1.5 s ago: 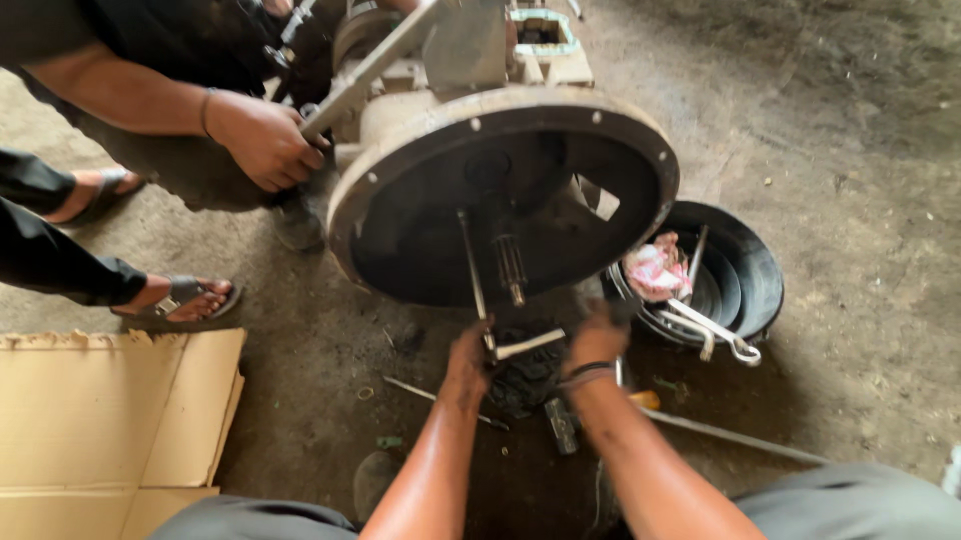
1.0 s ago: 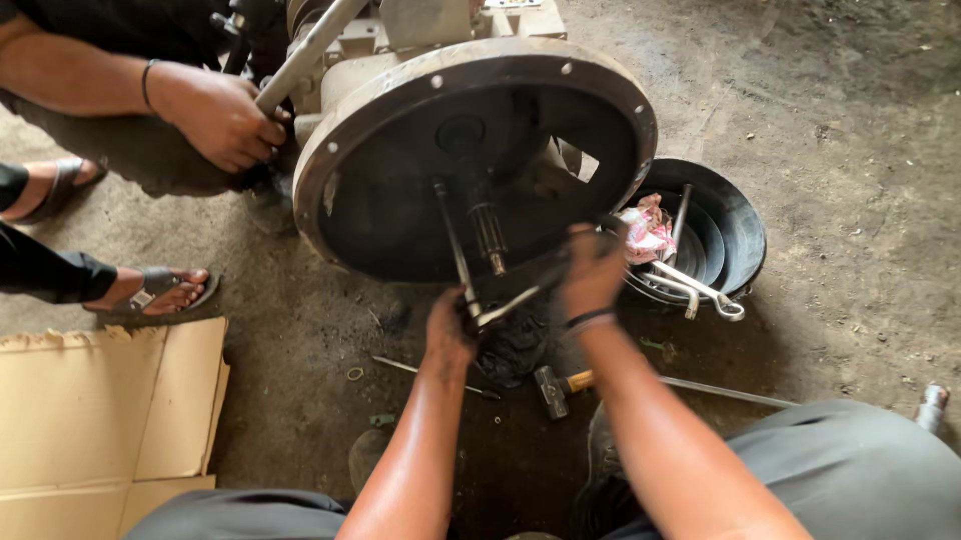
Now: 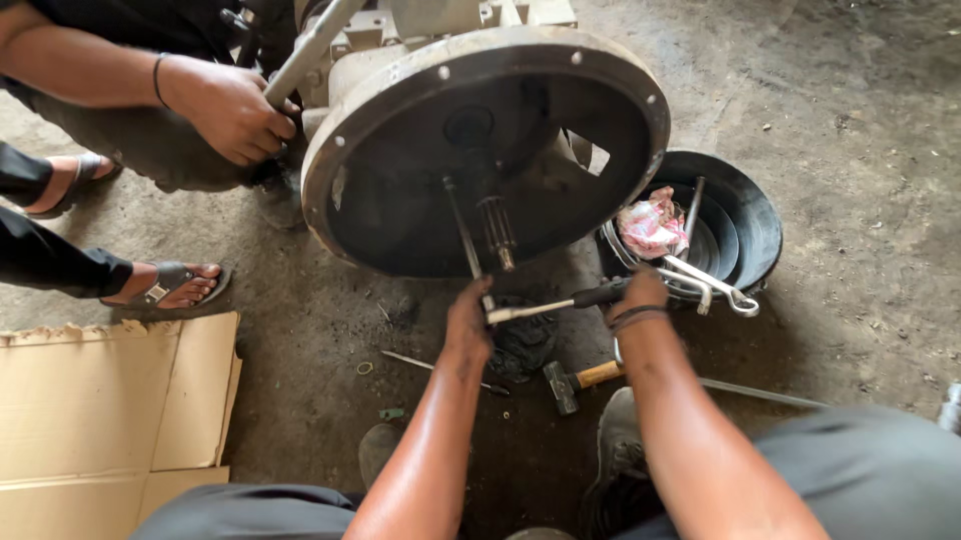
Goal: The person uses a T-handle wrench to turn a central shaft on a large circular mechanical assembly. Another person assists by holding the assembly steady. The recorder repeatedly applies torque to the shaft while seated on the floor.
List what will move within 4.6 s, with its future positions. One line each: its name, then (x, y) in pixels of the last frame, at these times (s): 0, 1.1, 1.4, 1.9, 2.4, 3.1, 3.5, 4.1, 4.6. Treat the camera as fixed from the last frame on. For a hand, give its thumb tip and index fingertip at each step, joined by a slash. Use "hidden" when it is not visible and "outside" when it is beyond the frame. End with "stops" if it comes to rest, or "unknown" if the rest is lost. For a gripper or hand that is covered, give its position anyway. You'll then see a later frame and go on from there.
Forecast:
ratchet wrench with black grip and long socket extension: (541, 309) (456, 257) (526, 278) (480, 250) (541, 310) (548, 305) (475, 279) (522, 307) (544, 301)
left hand: (480, 279)/(490, 281) (477, 279)/(491, 275) (486, 279)/(495, 279) (484, 282)/(494, 278) (491, 289)/(497, 291) (484, 283)/(492, 284) (459, 310)/(478, 295) (496, 285)/(510, 283) (490, 291)/(500, 292)
right hand: (617, 243)/(633, 234) (468, 283)/(498, 242) (564, 219)/(579, 210) (461, 296)/(481, 257) (620, 248)/(623, 252) (630, 244)/(622, 237) (398, 362)/(419, 314) (551, 272)/(575, 252) (633, 236)/(639, 227)

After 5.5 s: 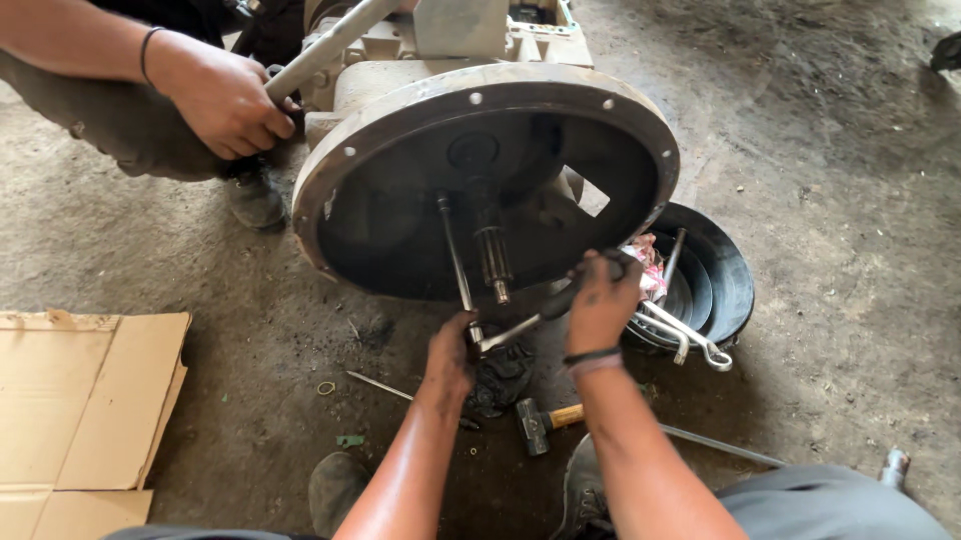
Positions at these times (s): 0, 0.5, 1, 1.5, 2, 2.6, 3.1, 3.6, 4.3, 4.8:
ratchet wrench with black grip and long socket extension: (522, 327) (521, 325) (474, 302) (522, 331) (504, 325) (425, 325) (519, 337) (507, 325) (495, 323) (488, 302)
left hand: (469, 312)/(478, 313) (468, 308)/(471, 313) (457, 303)/(471, 307) (469, 307)/(472, 317) (463, 305)/(462, 314) (443, 305)/(458, 306) (463, 305)/(467, 312) (462, 306)/(459, 319) (456, 305)/(454, 311) (463, 299)/(470, 310)
right hand: (594, 245)/(604, 239) (619, 257)/(609, 263) (456, 320)/(484, 286) (617, 284)/(614, 287) (583, 262)/(571, 259) (417, 350)/(436, 322) (608, 286)/(599, 274) (584, 262)/(595, 259) (547, 264)/(549, 267) (488, 302)/(517, 280)

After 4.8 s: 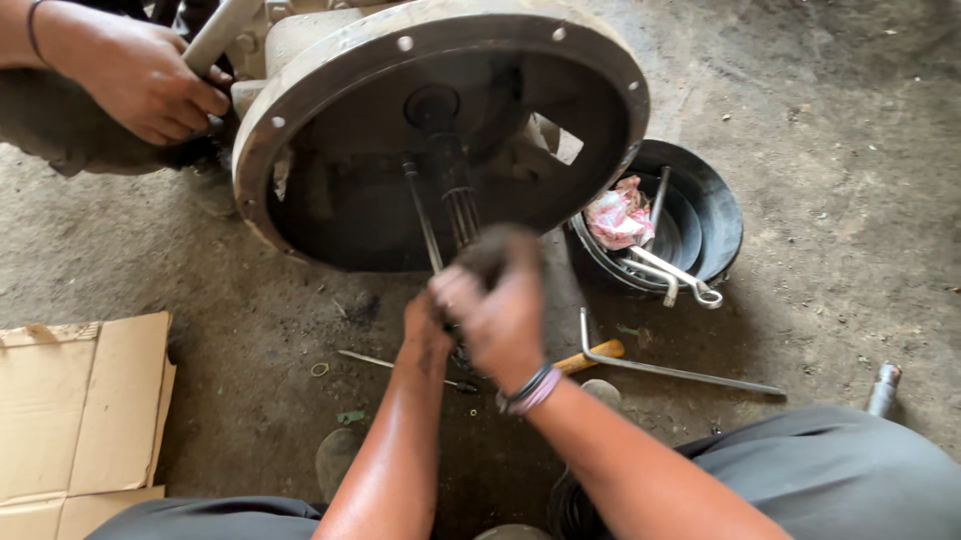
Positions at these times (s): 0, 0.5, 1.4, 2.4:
ratchet wrench with black grip and long socket extension: (468, 274) (507, 305) (496, 298) (447, 281)
left hand: (446, 272)/(454, 282) (446, 274)/(448, 282) (453, 279)/(455, 292) (422, 277)/(442, 276)
right hand: (461, 280)/(491, 253) (592, 260)/(584, 264) (572, 236)/(577, 234) (414, 287)/(439, 265)

